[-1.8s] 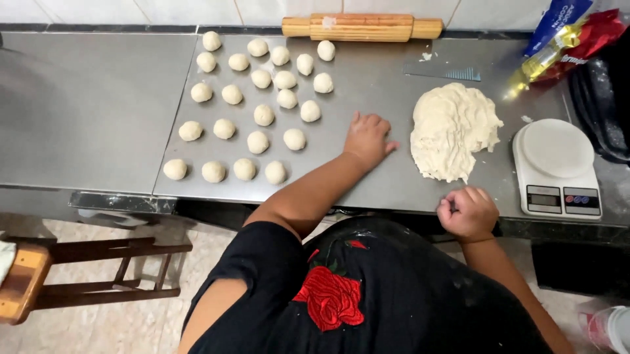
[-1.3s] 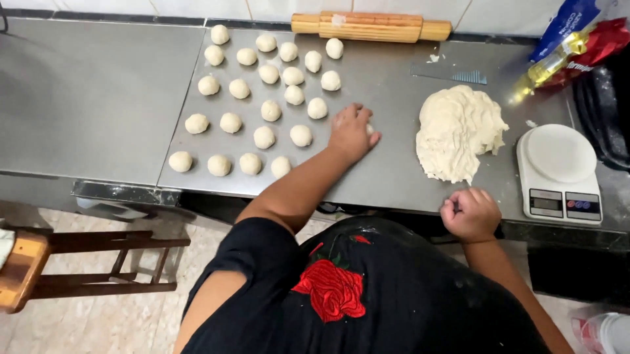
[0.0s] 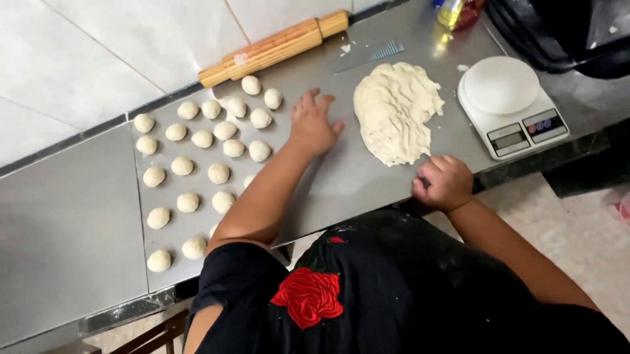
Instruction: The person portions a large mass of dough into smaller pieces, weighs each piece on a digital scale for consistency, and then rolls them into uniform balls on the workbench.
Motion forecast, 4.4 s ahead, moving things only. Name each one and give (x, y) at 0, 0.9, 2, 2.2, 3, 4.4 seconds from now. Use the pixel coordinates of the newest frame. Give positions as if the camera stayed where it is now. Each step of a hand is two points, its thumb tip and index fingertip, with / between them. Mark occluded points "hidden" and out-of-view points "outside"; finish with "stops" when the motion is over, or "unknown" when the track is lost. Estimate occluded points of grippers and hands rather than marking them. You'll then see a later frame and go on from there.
small ragged piece of dough: hidden hidden (447, 134) (450, 131) (433, 142) (497, 144)
left hand: (341, 125)/(329, 100) (381, 176)/(376, 137) (439, 152)/(425, 118) (454, 163)/(440, 123) (436, 150)/(425, 131) (512, 158)/(501, 127)
right hand: (413, 179)/(425, 177) (391, 157)/(418, 128) (441, 143)/(441, 126) (445, 146)/(449, 118) (532, 121)/(548, 86) (481, 161)/(471, 126)

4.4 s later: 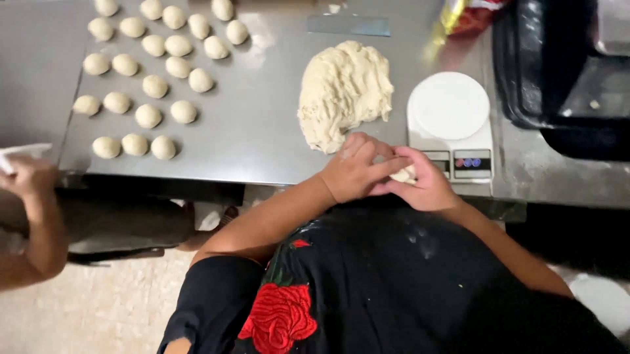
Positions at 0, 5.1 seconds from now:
left hand: (395, 193)/(404, 159) (303, 150)/(299, 144)

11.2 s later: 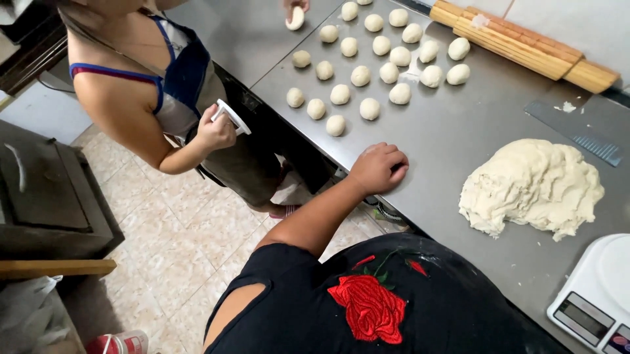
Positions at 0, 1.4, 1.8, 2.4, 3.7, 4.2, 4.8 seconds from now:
left hand: (406, 169)/(402, 166) (404, 169)/(402, 165) (405, 168)/(402, 165) (409, 168)/(408, 164) (406, 168)/(405, 166) (491, 229)/(511, 216) (485, 225)/(505, 219)

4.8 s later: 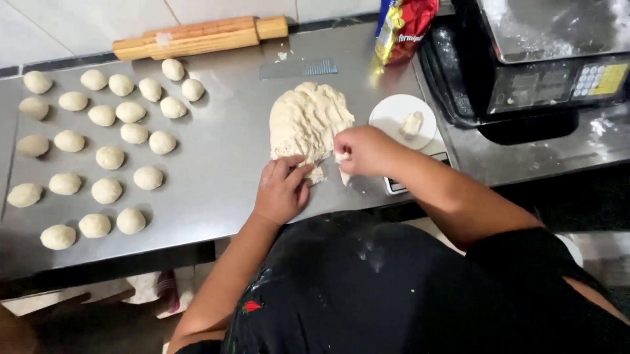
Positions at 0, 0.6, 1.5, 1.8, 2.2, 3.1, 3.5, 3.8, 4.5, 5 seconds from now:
right hand: (345, 161)/(345, 148) (408, 119)/(416, 113) (447, 118)/(452, 107) (438, 124)/(438, 109) (336, 147)/(338, 134) (404, 108)/(421, 101) (416, 106)/(429, 104) (385, 113)/(382, 107) (334, 151)/(339, 144) (401, 121)/(413, 115)

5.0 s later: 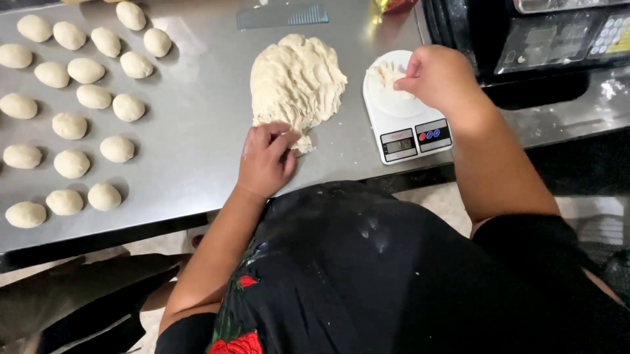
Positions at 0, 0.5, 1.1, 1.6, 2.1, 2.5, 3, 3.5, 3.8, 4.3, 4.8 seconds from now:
small ragged piece of dough: (392, 81) (392, 81) (392, 81) (392, 81) (392, 81) (390, 77) (397, 74) (317, 166) (305, 178) (314, 163) (289, 164)
left hand: (289, 149)/(296, 135) (290, 148)/(295, 134) (292, 147)/(296, 133) (295, 147)/(297, 134) (290, 149)/(296, 134) (294, 147)/(299, 135) (298, 145)/(300, 133) (297, 116)/(330, 118) (274, 136)/(311, 159) (337, 175)/(310, 122) (265, 128)/(295, 113)
right hand: (398, 83)/(412, 77) (442, 83)/(458, 74) (388, 102)/(376, 73) (320, 110)/(326, 101) (397, 82)/(405, 69) (374, 82)/(388, 67) (390, 75)/(404, 83) (314, 187)/(320, 149) (308, 221)/(290, 147) (312, 123)/(286, 120) (282, 198)/(277, 159)

